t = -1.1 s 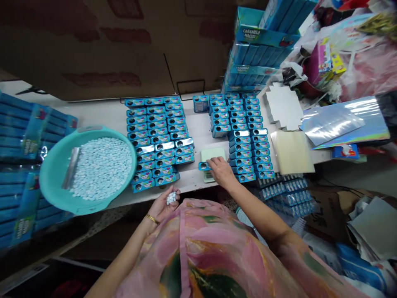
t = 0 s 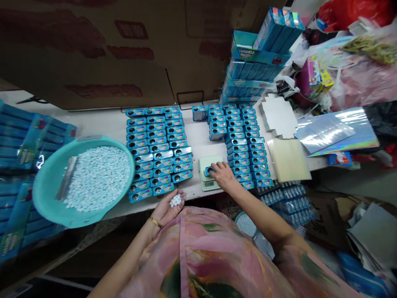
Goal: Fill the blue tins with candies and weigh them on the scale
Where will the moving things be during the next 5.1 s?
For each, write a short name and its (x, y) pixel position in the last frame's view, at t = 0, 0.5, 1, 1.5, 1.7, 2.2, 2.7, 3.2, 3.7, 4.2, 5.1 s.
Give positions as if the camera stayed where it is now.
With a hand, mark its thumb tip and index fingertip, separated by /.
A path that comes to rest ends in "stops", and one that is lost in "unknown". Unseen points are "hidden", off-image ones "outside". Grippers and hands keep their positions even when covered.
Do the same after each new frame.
blue candy tin: (211, 171) (215, 171) (216, 171) (215, 171) (210, 174) (205, 183) (208, 182) (214, 172) (215, 173) (215, 172) (185, 185)
handful of pale blue candies: (176, 200) (176, 202) (180, 201) (183, 198) (187, 195) (192, 188) (194, 187) (183, 193) (182, 208) (172, 209) (166, 210)
left hand: (177, 192)/(181, 191) (177, 195)/(181, 192) (180, 193)/(186, 186) (184, 190)/(188, 188) (186, 186)/(190, 186) (193, 177)/(195, 179) (195, 176)/(198, 179) (185, 187)/(187, 184) (186, 202)/(186, 196) (176, 202)/(177, 198) (169, 205)/(169, 200)
right hand: (213, 175)/(210, 174) (230, 170)/(227, 166) (225, 175)/(223, 163) (222, 175)/(220, 163) (217, 176)/(214, 169) (213, 187)/(206, 178) (215, 187)/(209, 178) (217, 175)/(218, 166) (207, 208)/(205, 207) (218, 177)/(218, 163) (190, 191)/(185, 183)

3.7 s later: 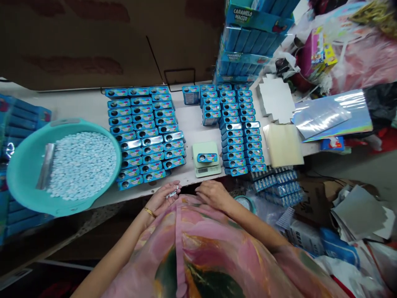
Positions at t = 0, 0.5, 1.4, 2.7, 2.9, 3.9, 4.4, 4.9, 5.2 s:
blue candy tin: (207, 158) (207, 157) (176, 171) stops
blue candy tin: (212, 118) (212, 118) (212, 118) (212, 118) (212, 118) (208, 158) (201, 156) (200, 158) (206, 157)
handful of pale blue candies: (173, 194) (163, 195) (157, 197) (174, 186) (174, 192) (141, 174) (166, 170) (187, 167) (184, 167)
left hand: (177, 188)/(178, 182) (167, 189)/(168, 184) (160, 192)/(160, 187) (178, 185)/(181, 177) (180, 189)/(182, 181) (137, 166)/(139, 164) (141, 158)/(152, 156) (188, 156)/(193, 157) (183, 158)/(186, 157)
right hand: (199, 193)/(196, 193) (210, 163)/(210, 148) (182, 177)/(176, 169) (184, 186)/(180, 180) (176, 193)/(176, 188) (214, 160)/(212, 150) (209, 161)/(205, 151) (198, 174)/(185, 170) (213, 160)/(210, 151)

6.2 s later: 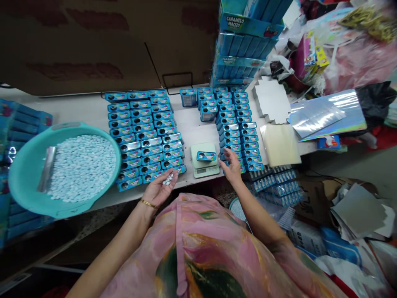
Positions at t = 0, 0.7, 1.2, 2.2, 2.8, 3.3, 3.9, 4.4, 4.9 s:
handful of pale blue candies: (168, 180) (179, 175) (183, 169) (168, 177) (175, 173) (179, 169) (87, 176) hidden hidden
left hand: (168, 175)/(171, 168) (180, 169)/(183, 166) (182, 162)/(185, 159) (168, 175)/(169, 166) (176, 167)/(178, 163) (180, 163)/(183, 158) (94, 170)/(89, 166) (112, 174)/(104, 169) (110, 167)/(97, 167)
right hand: (221, 161)/(224, 149) (208, 161)/(206, 153) (208, 164)/(207, 154) (221, 156)/(221, 149) (206, 162)/(205, 153) (206, 165)/(205, 155) (209, 159)/(212, 144) (217, 156)/(217, 146) (202, 159)/(199, 147)

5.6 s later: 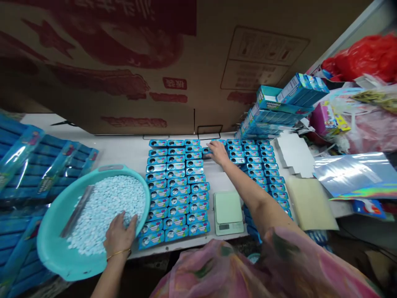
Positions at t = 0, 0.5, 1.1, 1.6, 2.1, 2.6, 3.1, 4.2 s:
blue candy tin: (217, 145) (215, 144) (248, 163) (235, 212) (235, 212) (236, 213) (232, 230) (243, 225)
handful of pale blue candies: hidden hidden hidden hidden (105, 235) (188, 228) (209, 219) (198, 237)
right hand: (210, 151)/(207, 144) (220, 144)/(216, 140) (241, 172)/(236, 160) (247, 223)/(245, 210) (250, 233)/(245, 224) (242, 218)/(243, 205) (230, 240)/(219, 230) (243, 236)/(241, 223)

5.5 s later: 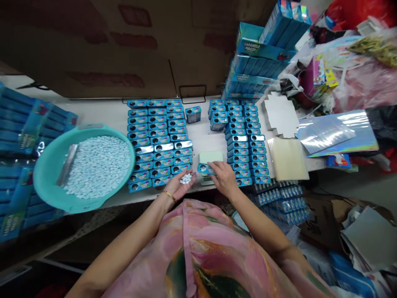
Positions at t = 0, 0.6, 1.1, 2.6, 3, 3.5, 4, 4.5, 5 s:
blue candy tin: (207, 169) (210, 165) (213, 167) (209, 170) (209, 170) (214, 164) (216, 164) (216, 164) (210, 166)
handful of pale blue candies: (186, 179) (182, 177) (162, 185) (191, 175) (193, 176) (182, 178) (173, 181) (172, 182) (181, 178)
left hand: (186, 171)/(189, 169) (184, 171)/(187, 167) (163, 179)/(166, 175) (192, 169)/(194, 168) (194, 169)/(195, 168) (184, 172)/(187, 169) (174, 175)/(178, 170) (173, 176)/(176, 170) (184, 172)/(186, 169)
right hand: (210, 173)/(207, 163) (214, 169)/(213, 161) (238, 162)/(237, 155) (211, 177)/(205, 168) (210, 179)/(204, 169) (217, 168)/(216, 158) (233, 162)/(232, 154) (220, 168)/(221, 155) (213, 171)/(210, 160)

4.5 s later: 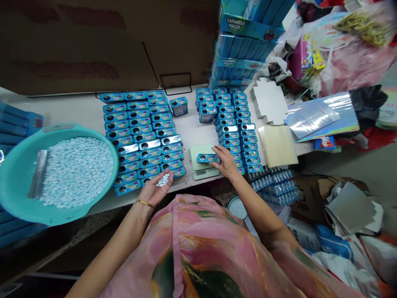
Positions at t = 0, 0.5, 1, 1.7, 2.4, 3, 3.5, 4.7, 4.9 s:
blue candy tin: (207, 158) (201, 160) (199, 159) (180, 111) stops
blue candy tin: (208, 114) (208, 114) (208, 114) (203, 110) (199, 160) (204, 158) stops
handful of pale blue candies: (163, 180) (172, 176) (180, 170) (139, 192) (161, 181) (159, 183) (161, 184) (171, 181) (169, 181)
left hand: (164, 174)/(167, 168) (174, 169)/(176, 165) (180, 163)/(183, 161) (140, 186)/(140, 180) (162, 175)/(164, 170) (159, 176)/(162, 173) (160, 177)/(163, 172) (172, 173)/(175, 171) (170, 174)/(173, 172)
right hand: (212, 162)/(212, 148) (205, 165)/(201, 154) (203, 164)/(200, 153) (196, 112)/(195, 108) (200, 162)/(199, 162) (215, 162)/(211, 149) (209, 162)/(206, 150) (211, 160)/(209, 147) (211, 162)/(209, 147)

